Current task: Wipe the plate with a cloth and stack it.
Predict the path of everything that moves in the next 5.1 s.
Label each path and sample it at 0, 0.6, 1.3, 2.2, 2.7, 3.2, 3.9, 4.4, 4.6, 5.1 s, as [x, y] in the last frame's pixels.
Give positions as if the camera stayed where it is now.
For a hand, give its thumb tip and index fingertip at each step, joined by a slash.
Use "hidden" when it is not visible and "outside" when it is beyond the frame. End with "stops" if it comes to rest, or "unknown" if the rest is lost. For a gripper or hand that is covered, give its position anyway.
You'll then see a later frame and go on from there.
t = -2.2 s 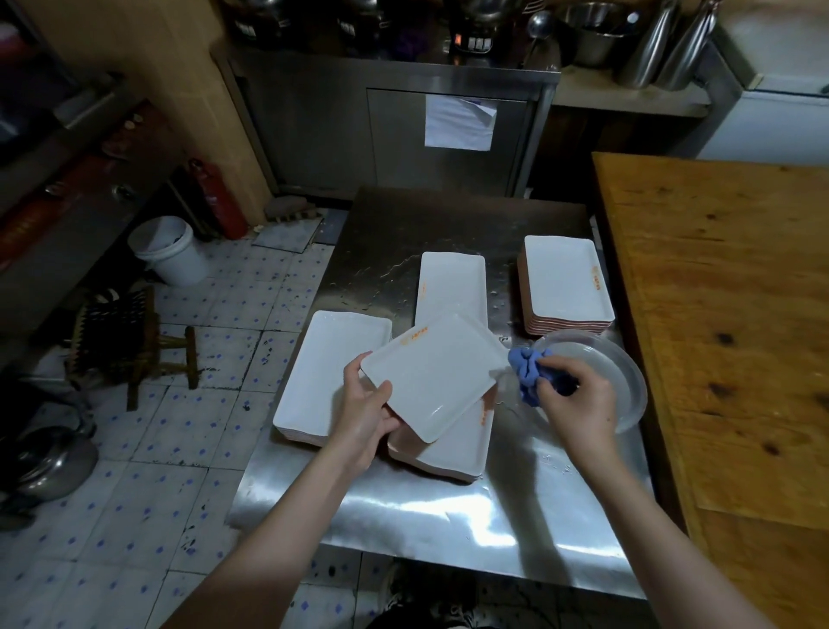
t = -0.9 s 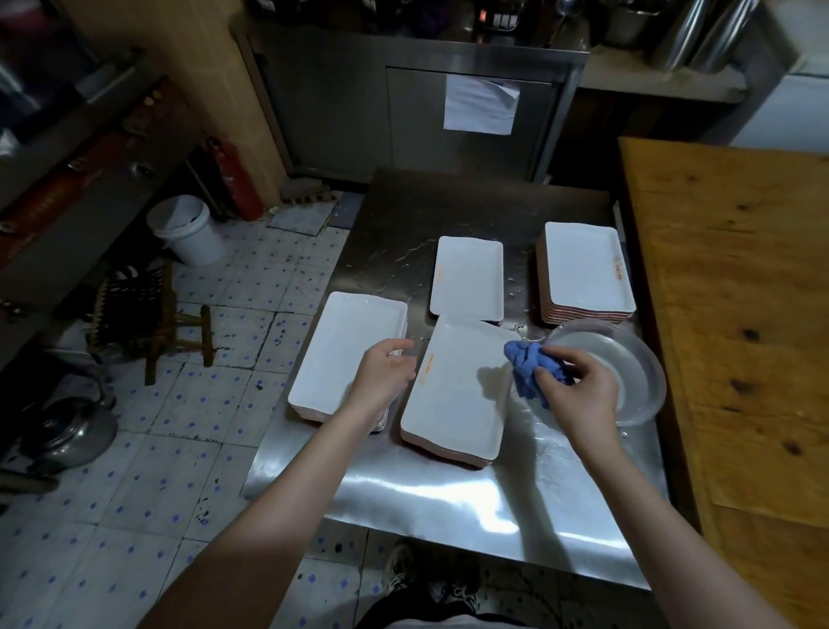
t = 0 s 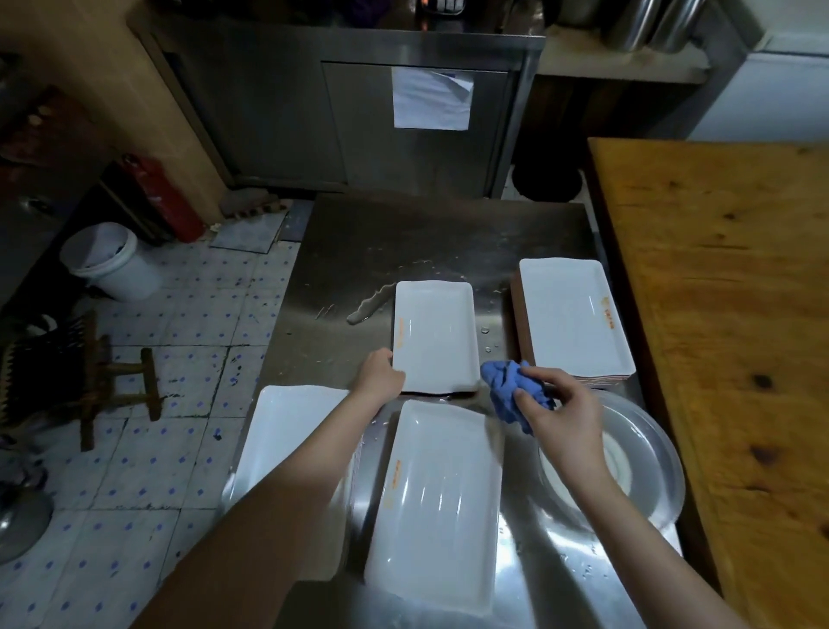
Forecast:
blue cloth: [513, 390] [528, 390] [578, 407] [538, 483] [459, 520] [565, 453] [538, 452] [434, 498] [452, 484] [500, 491]
large white rectangular plate: [435, 336] [433, 325] [460, 346] [492, 488] [519, 479] [493, 490] [500, 507] [519, 513] [518, 517] [512, 510]
left hand: [395, 374]/[395, 364] [387, 361]/[403, 360] [387, 349]/[405, 349] [398, 425]/[426, 446] [401, 428]/[431, 441] [389, 424]/[424, 440] [392, 430]/[428, 448] [405, 438]/[436, 455] [397, 437]/[432, 457] [394, 435]/[426, 443]
right hand: [517, 393]/[518, 372] [532, 398]/[534, 378] [581, 412]/[590, 391] [546, 519]/[536, 491] [464, 570]/[448, 549] [565, 495]/[558, 462] [536, 494]/[528, 470] [437, 546]/[425, 505] [460, 527]/[452, 497] [495, 525]/[489, 490]

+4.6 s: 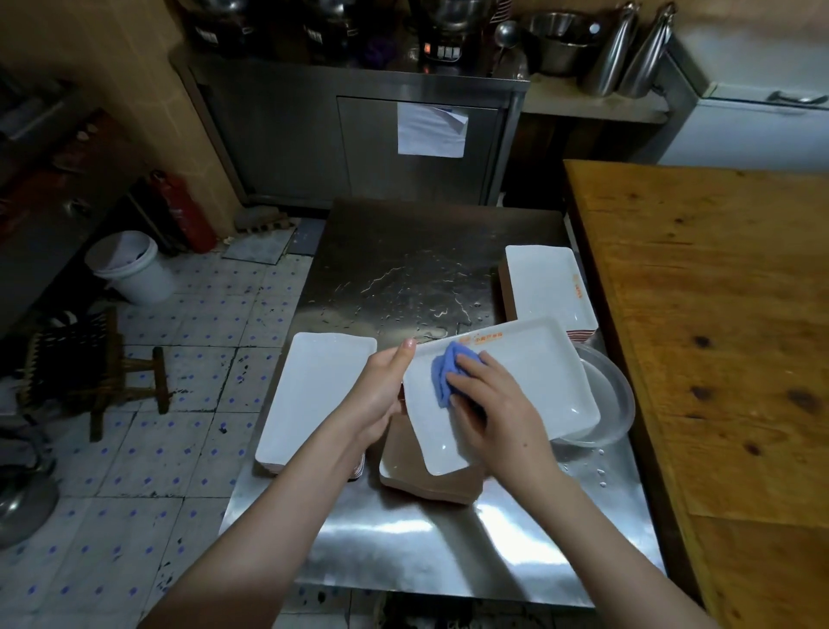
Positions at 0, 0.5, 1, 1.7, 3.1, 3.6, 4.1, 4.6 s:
blue cloth: [452, 371] [487, 373] [517, 366] [445, 412] [443, 359] [460, 352] [409, 413] [437, 445]
large white rectangular plate: [500, 392] [496, 390] [479, 386] [485, 386] [468, 384] [454, 387] [438, 382] [440, 395]
left hand: [411, 340]/[437, 355] [409, 338]/[432, 350] [398, 336]/[423, 349] [399, 348]/[421, 360] [382, 353]/[408, 364] [367, 367]/[391, 376] [361, 394]/[384, 394] [379, 421]/[391, 408]
right hand: [458, 403]/[452, 378] [483, 398]/[479, 373] [512, 394]/[506, 375] [446, 426]/[441, 424] [443, 383]/[438, 353] [456, 367]/[451, 343] [410, 437]/[400, 418] [447, 458]/[429, 443]

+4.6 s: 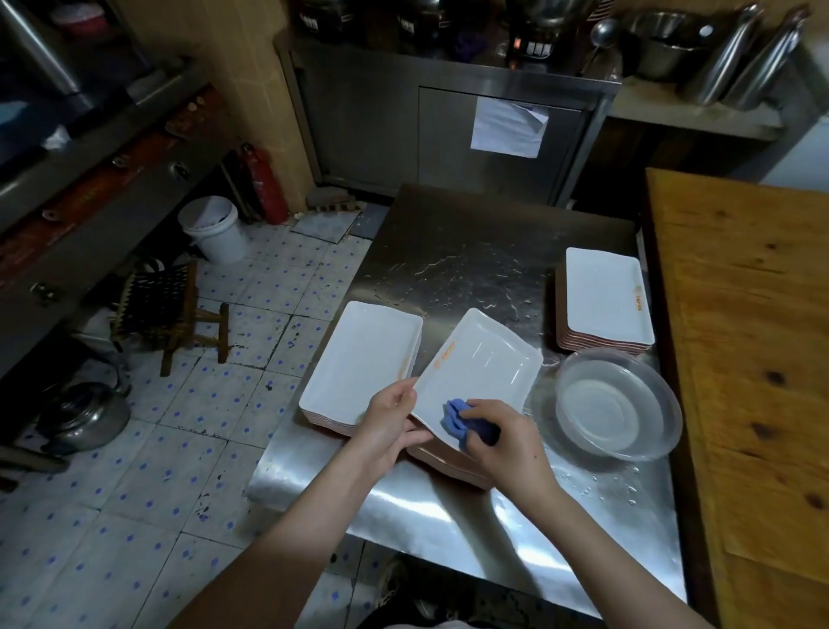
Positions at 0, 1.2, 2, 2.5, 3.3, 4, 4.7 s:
blue cloth: [465, 423] [574, 434] [657, 373] [649, 365] [644, 369] [628, 383] [613, 345]
large white rectangular plate: [475, 380] [462, 424] stops
small white rectangular plate: [609, 296] [609, 296] [609, 296] [609, 296] [567, 287] [562, 288] [547, 315]
left hand: [413, 391]/[427, 382] [438, 379]/[453, 368] [552, 310]/[555, 308] [563, 327]/[561, 317] [528, 281]/[523, 284] [521, 295]/[512, 284] [499, 304]/[497, 287]
right hand: [474, 438]/[458, 419] [589, 393]/[566, 405] [614, 358]/[633, 372] [627, 341]/[654, 379] [608, 353]/[645, 381] [608, 399]/[627, 358] [589, 357]/[614, 328]

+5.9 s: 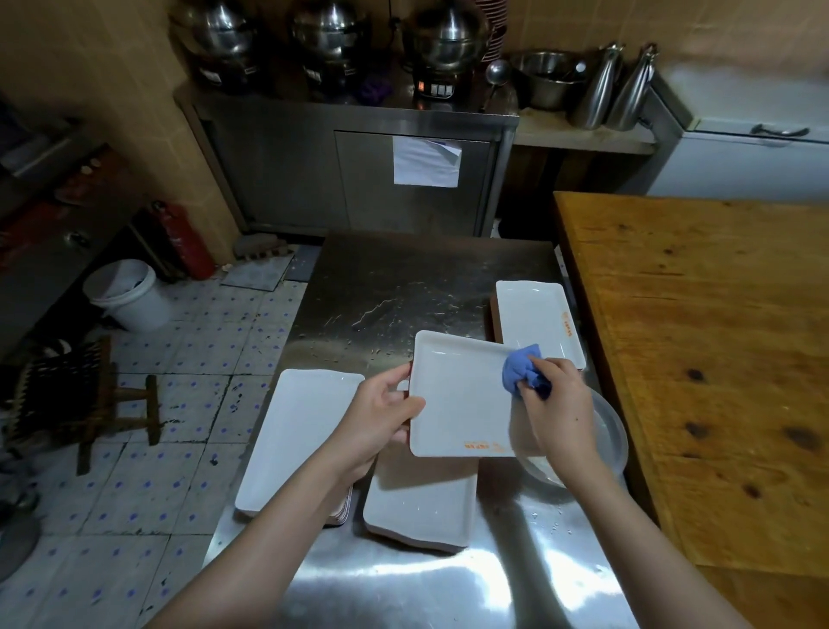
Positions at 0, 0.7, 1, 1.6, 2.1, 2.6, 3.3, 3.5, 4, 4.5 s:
blue cloth: [523, 371] [517, 370] [481, 373] [521, 374] [454, 398] [501, 395] [524, 398] [493, 402] [488, 405] [438, 416]
small white rectangular plate: [477, 396] [478, 397] [496, 402] [476, 406] [492, 393] [487, 389] [470, 392] [478, 392] [474, 394] [486, 396]
left hand: [424, 401]/[434, 364] [422, 401]/[429, 367] [432, 406]/[445, 377] [418, 412]/[431, 386] [420, 394]/[432, 373] [418, 392]/[425, 369] [403, 393]/[409, 373] [409, 391]/[414, 369] [406, 394]/[412, 375] [415, 397]/[426, 380]
right hand: [525, 381]/[532, 355] [516, 377]/[518, 358] [479, 385]/[476, 362] [523, 392]/[516, 364] [457, 422]/[450, 396] [498, 413]/[493, 389] [526, 422]/[525, 398] [493, 423]/[490, 400] [489, 425]/[489, 401] [433, 440]/[429, 409]

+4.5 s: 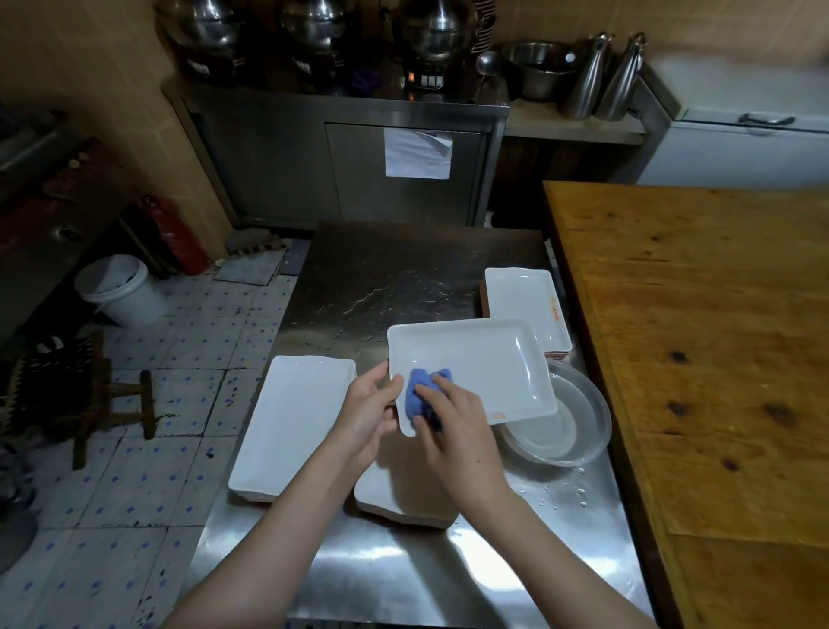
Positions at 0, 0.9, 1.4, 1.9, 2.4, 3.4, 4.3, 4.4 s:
blue cloth: [425, 394] [414, 392] [488, 383] [499, 379] [495, 342] [478, 343] [594, 376] [598, 379]
small white rectangular plate: [471, 375] [468, 374] [437, 385] [419, 366] [400, 318] [392, 332] [381, 327] [381, 327]
left hand: [403, 377]/[414, 361] [395, 381]/[407, 365] [373, 393]/[382, 373] [352, 375]/[363, 359] [343, 310]/[338, 296] [343, 322]/[345, 309] [504, 340]/[486, 332] [503, 342]/[487, 334]
right hand: [420, 417]/[417, 388] [410, 415]/[408, 392] [490, 407]/[485, 382] [497, 396]/[503, 369] [492, 354]/[494, 329] [475, 351]/[476, 330] [587, 380]/[595, 361] [591, 383]/[599, 365]

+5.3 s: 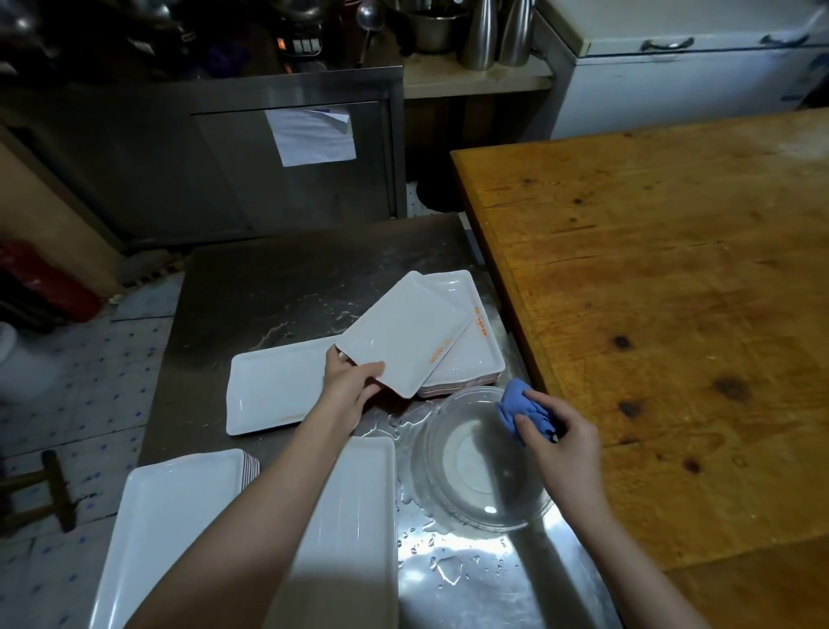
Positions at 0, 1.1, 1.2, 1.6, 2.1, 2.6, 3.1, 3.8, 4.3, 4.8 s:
blue cloth: [525, 411] [491, 416] [480, 423] [415, 443] [370, 438] [377, 436] [409, 416] [345, 443] [324, 466] [410, 433]
small white rectangular plate: [403, 333] [388, 376] [388, 389] [387, 463] [378, 496] [375, 496] [354, 487] [382, 468] [369, 463] [343, 461]
left hand: [381, 366]/[360, 344] [327, 386]/[310, 341] [326, 398]/[307, 350] [335, 470]/[318, 403] [321, 520]/[307, 434] [315, 516]/[291, 436] [286, 507]/[264, 429] [292, 494]/[273, 425] [283, 489]/[262, 422] [262, 488]/[238, 424]
right hand: [518, 418]/[522, 393] [488, 427]/[490, 396] [476, 432]/[479, 402] [412, 452]/[411, 420] [373, 464]/[365, 426] [373, 450]/[371, 414] [413, 442]/[403, 409] [364, 473]/[342, 443] [341, 500]/[320, 465] [433, 459]/[409, 425]

